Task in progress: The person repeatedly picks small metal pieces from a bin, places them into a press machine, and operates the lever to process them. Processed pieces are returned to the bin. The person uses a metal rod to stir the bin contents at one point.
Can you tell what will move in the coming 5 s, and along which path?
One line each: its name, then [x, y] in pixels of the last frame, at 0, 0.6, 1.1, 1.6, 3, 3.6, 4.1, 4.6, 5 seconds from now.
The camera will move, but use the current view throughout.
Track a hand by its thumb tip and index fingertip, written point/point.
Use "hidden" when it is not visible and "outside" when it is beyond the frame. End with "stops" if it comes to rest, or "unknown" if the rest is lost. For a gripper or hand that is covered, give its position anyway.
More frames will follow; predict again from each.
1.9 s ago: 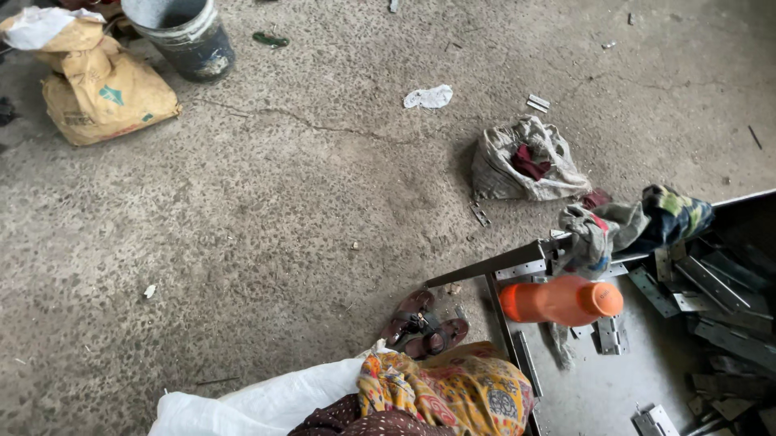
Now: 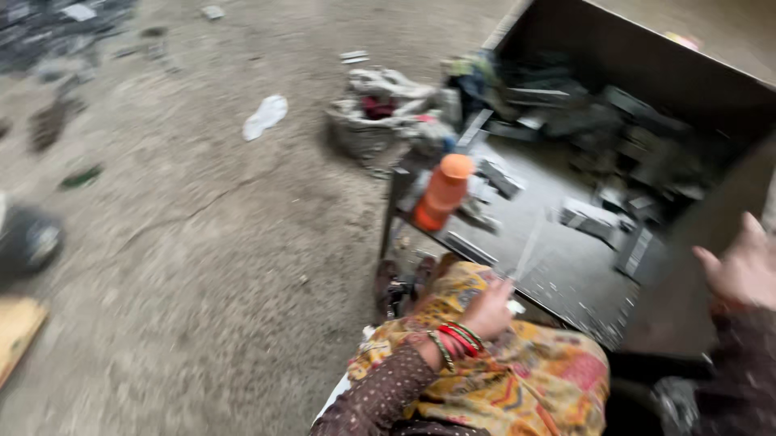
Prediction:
two-pronged metal rod: [527, 248] [548, 226] [698, 146] [635, 199] [543, 209] [595, 118] [537, 225] [624, 151] [576, 208]
left hand: [508, 305]/[514, 280] [505, 281]/[515, 254] [671, 169]/[669, 162] [593, 220]/[596, 217] [500, 240]/[511, 230] [588, 138]/[592, 120] [498, 248]/[516, 235] [625, 161]/[614, 154] [541, 233]/[550, 222]
right hand: [686, 242]/[774, 207] [705, 259]/[740, 259] [697, 263]/[722, 270] [694, 264]/[717, 271] [689, 261]/[711, 267] [695, 264]/[720, 270] [692, 263]/[714, 269] stops

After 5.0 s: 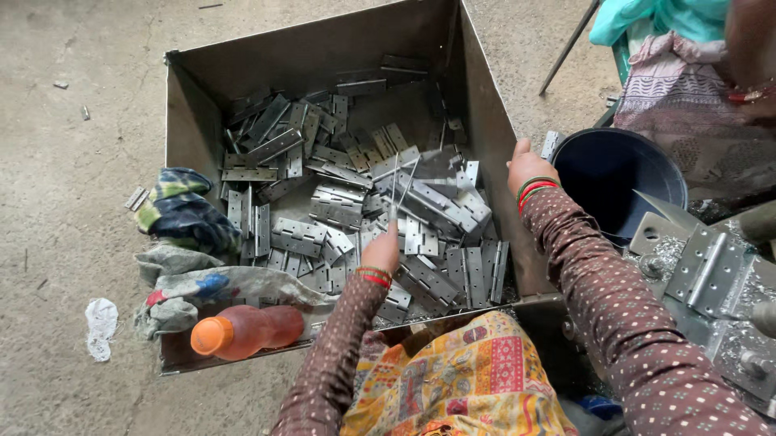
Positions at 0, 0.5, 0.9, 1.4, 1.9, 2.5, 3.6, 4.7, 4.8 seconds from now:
two-pronged metal rod: [398, 194] [384, 224] [403, 213] [359, 237] [427, 106] [384, 185] [361, 253] [358, 231] [382, 182]
left hand: [390, 240]/[391, 222] [371, 282]/[373, 261] [389, 274]/[393, 255] [365, 329]/[363, 305] [421, 135]/[420, 127] [376, 224]/[376, 217] [351, 323]/[353, 296] [360, 292]/[357, 269] [383, 243]/[380, 222]

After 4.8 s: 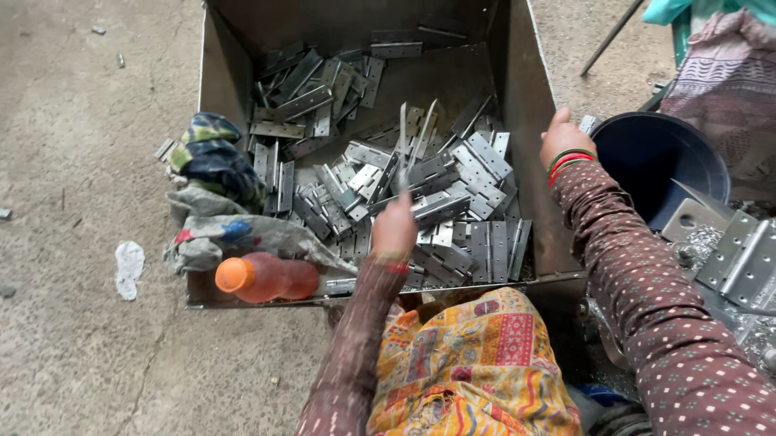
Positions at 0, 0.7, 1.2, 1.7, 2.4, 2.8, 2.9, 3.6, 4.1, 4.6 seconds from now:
two-pronged metal rod: [409, 148] [432, 213] [493, 106] hidden hidden [511, 111] [511, 111] [511, 111] [511, 111] hidden
steel butt hinge: hidden [441, 220] [441, 220] [441, 220] [441, 218] [440, 223] [432, 226] [445, 343] [627, 294] [644, 324]
metal press lever: hidden hidden hidden hidden hidden hidden hidden outside [689, 426] [647, 383]
left hand: [404, 208]/[403, 188] [416, 265]/[419, 251] [481, 184]/[481, 143] [393, 224]/[378, 208] [414, 235]/[421, 223] [412, 237]/[419, 227] [407, 239]/[412, 229] [405, 350]/[414, 337] [566, 302]/[572, 293] [601, 343]/[580, 309]
right hand: [544, 135]/[568, 119] [543, 133]/[564, 123] [544, 133]/[563, 123] [546, 137]/[567, 128] [554, 140]/[580, 128] [555, 140]/[582, 120] [555, 139]/[583, 120] [488, 281]/[513, 241] outside/[723, 429] [629, 414]/[663, 412]

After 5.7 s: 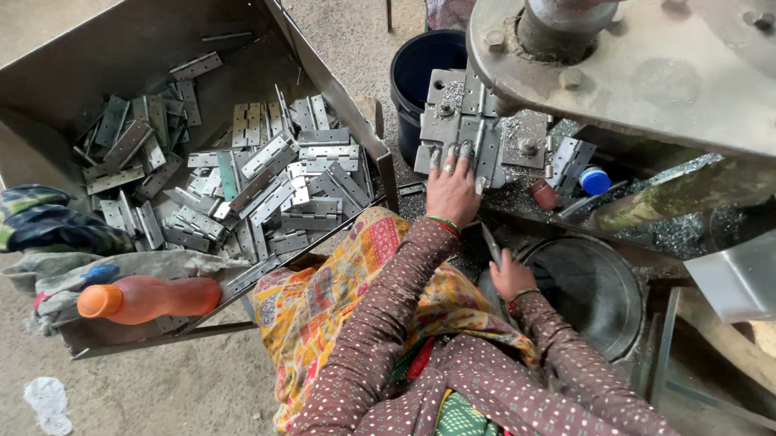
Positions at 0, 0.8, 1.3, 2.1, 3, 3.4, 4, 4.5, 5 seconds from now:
steel butt hinge: [477, 148] [476, 135] [480, 120] [476, 109] [436, 151] [452, 156] [477, 150] [476, 144] [477, 128]
metal press lever: [491, 245] [491, 243] [490, 244] [492, 243] [499, 231] [497, 229] [497, 228] [493, 247] [494, 248]
left hand: [474, 186]/[467, 169] [468, 181]/[464, 170] [472, 163]/[469, 154] [468, 145]/[466, 144] [473, 163]/[473, 153] [479, 197]/[449, 169] [488, 178]/[470, 161] [476, 186]/[467, 164] [471, 165]/[469, 152]
right hand: [489, 261]/[504, 251] [487, 265]/[504, 253] [485, 267]/[502, 255] [488, 263]/[505, 248] [514, 236]/[524, 225] [513, 238]/[519, 228] [509, 242]/[515, 235] [484, 262]/[503, 249] [490, 261]/[509, 252]

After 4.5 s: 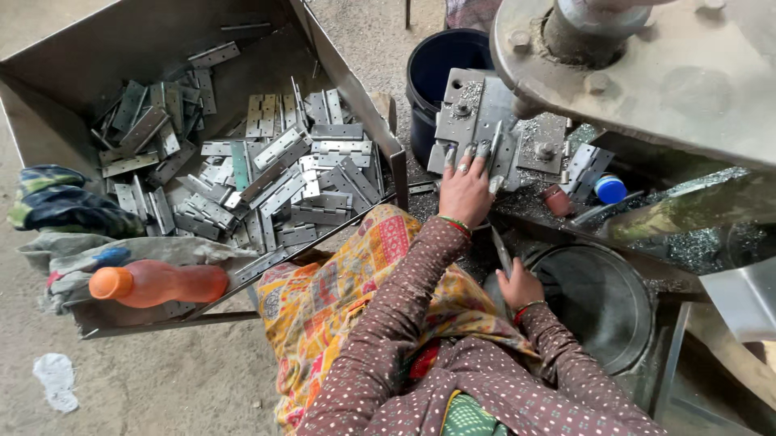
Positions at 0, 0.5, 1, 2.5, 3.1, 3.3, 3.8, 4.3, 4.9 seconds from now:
steel butt hinge: [492, 148] [494, 132] [497, 119] [497, 102] stops
steel butt hinge: hidden hidden hidden [354, 165] [338, 155] [370, 152] [467, 153] stops
metal press lever: [502, 252] [503, 253] [510, 237] [529, 231] [527, 229] [518, 236] [505, 238] stops
left hand: [489, 190]/[482, 168] [486, 168]/[483, 155] [486, 168]/[485, 155] [366, 192]/[375, 171] [338, 167]/[342, 159] [357, 161]/[349, 142] [464, 179]/[447, 161] [460, 190]/[465, 165] [452, 195]/[461, 171]
right hand: [492, 266]/[512, 255] [498, 266]/[518, 258] [503, 264]/[525, 259] [524, 253]/[545, 255] [519, 252]/[542, 252] [513, 256]/[535, 254] [502, 261]/[524, 258] stops

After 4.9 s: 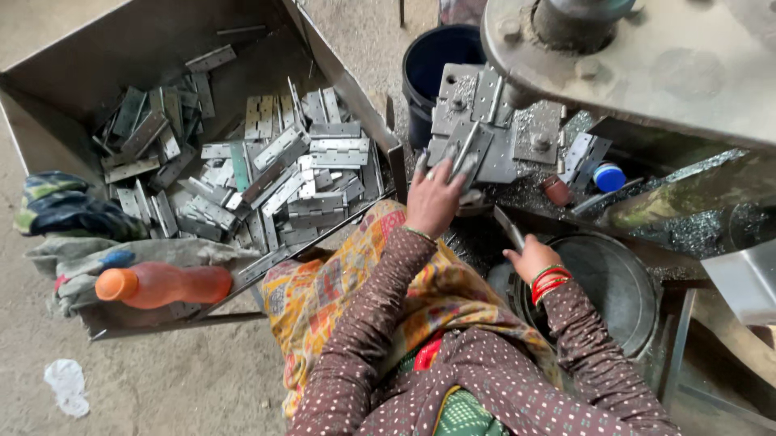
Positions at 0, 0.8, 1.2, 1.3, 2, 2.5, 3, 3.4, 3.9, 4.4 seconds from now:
steel butt hinge: [466, 149] [488, 139] [488, 140] [488, 139] [488, 135] [489, 127] [493, 115] [492, 107] stops
metal press lever: [509, 229] [505, 239] [504, 241] [507, 233] [508, 232] [500, 241] [499, 242] [506, 232] [504, 233] [497, 245]
left hand: [452, 188]/[461, 164] [480, 183]/[480, 165] [478, 185]/[473, 171] [476, 186]/[473, 171] [475, 177]/[473, 166] [475, 173]/[474, 164] [480, 158]/[479, 152] [480, 142]/[479, 137] stops
right hand: [506, 253]/[528, 248] [500, 257]/[522, 251] [496, 256]/[516, 256] [500, 256]/[523, 255] [502, 257]/[525, 254] [495, 258]/[515, 250] [494, 257]/[511, 255] [500, 255]/[522, 254] [497, 256]/[518, 254] [489, 255]/[504, 255]

